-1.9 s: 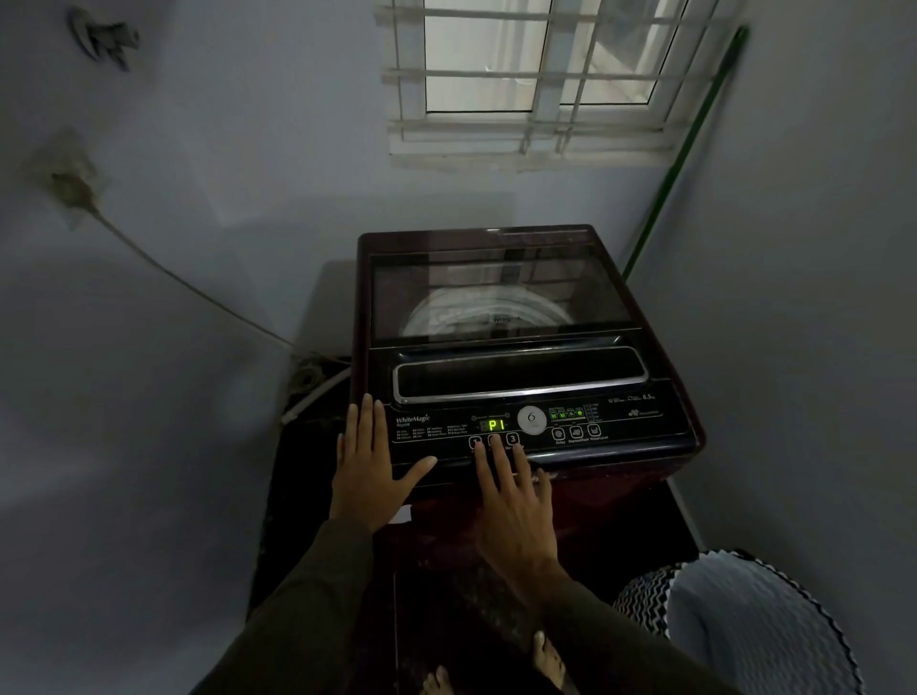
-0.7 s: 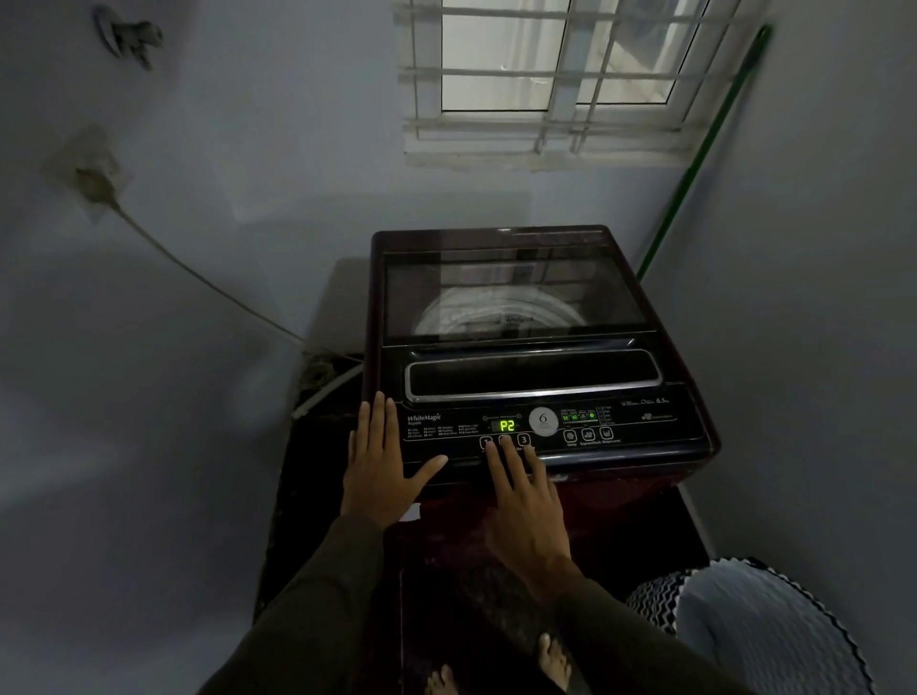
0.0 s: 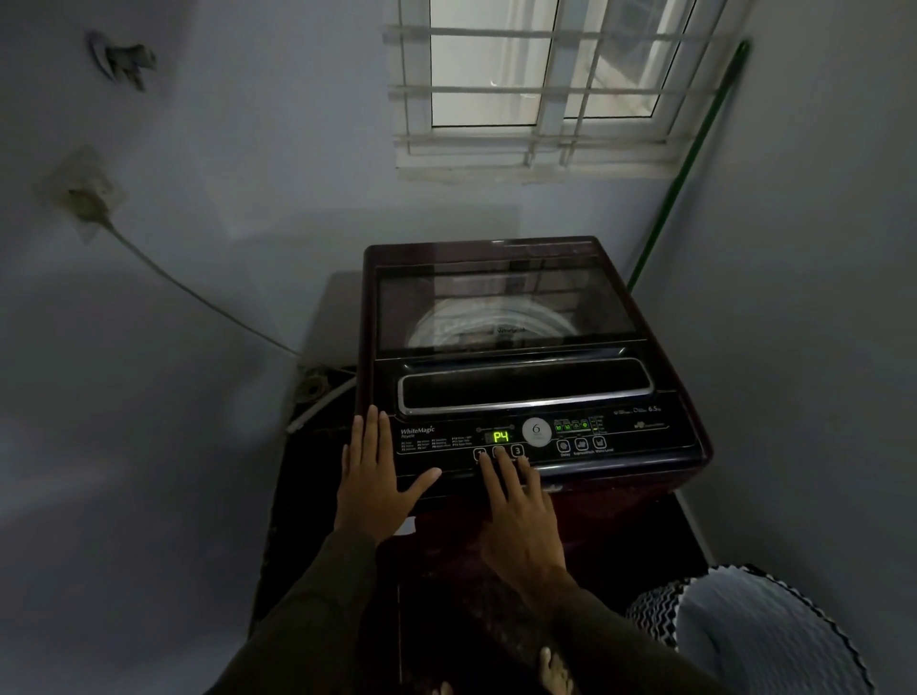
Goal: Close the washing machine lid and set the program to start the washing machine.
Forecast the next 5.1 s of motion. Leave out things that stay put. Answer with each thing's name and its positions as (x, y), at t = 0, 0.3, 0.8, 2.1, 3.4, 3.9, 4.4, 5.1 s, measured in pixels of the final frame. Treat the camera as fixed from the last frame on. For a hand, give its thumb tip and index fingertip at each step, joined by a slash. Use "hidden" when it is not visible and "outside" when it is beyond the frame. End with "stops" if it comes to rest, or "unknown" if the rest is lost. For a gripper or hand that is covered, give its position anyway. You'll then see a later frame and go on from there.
right hand: (488, 525)/(488, 451) (487, 525)/(489, 449) (489, 525)/(489, 452) (489, 526)/(489, 450) (508, 520)/(517, 452) (511, 521)/(521, 457) (515, 500)/(538, 448) (545, 505)/(568, 445)

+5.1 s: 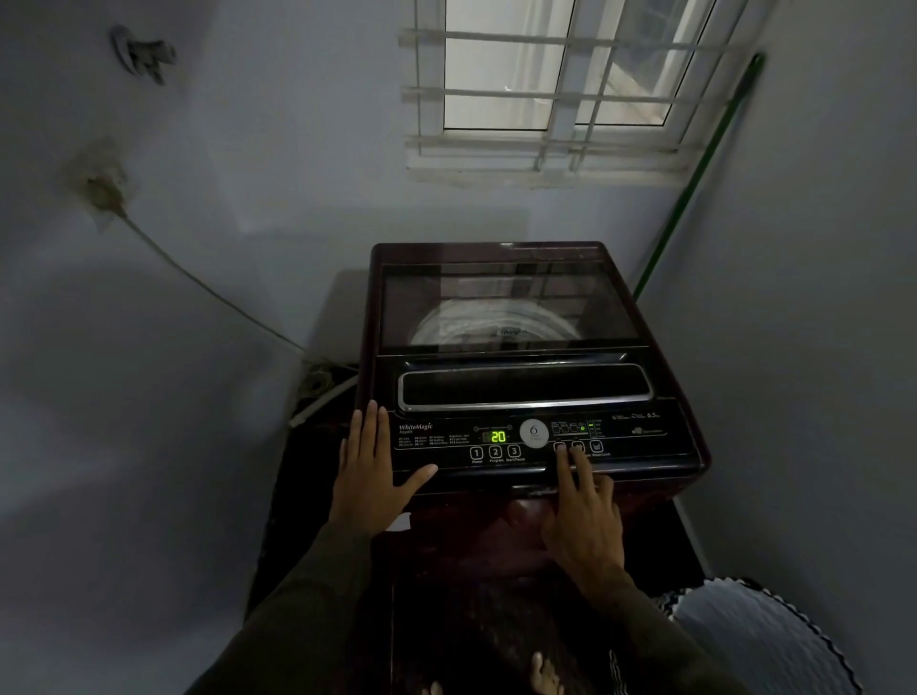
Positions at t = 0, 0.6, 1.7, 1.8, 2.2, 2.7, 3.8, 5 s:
right hand: (539, 506)/(564, 447) (511, 507)/(517, 446) (545, 509)/(562, 447) (544, 512)/(561, 450) (544, 503)/(576, 447) (547, 498)/(577, 444) (542, 502)/(557, 448) (526, 506)/(520, 447)

